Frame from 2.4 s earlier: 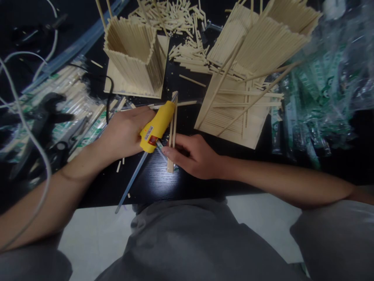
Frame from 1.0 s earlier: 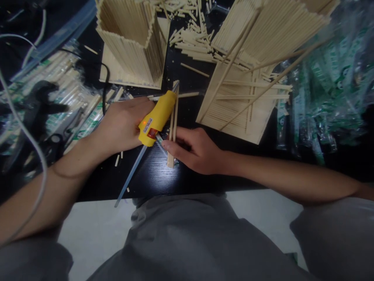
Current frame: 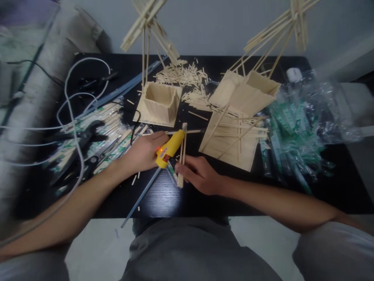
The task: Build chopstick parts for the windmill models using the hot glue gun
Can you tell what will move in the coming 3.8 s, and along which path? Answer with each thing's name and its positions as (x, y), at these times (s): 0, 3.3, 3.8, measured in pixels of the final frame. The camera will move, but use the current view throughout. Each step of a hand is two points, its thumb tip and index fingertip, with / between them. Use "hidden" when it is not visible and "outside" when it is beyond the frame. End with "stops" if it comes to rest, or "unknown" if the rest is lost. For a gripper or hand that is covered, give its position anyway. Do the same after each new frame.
yellow hot glue gun: (170, 148) (146, 131) hidden
glued chopstick bundle: (183, 154) (179, 134) (170, 149)
left hand: (168, 151)/(163, 151) (158, 134)/(150, 139) unknown
right hand: (175, 169)/(180, 176) (180, 159)/(178, 171) (177, 168)/(176, 181)

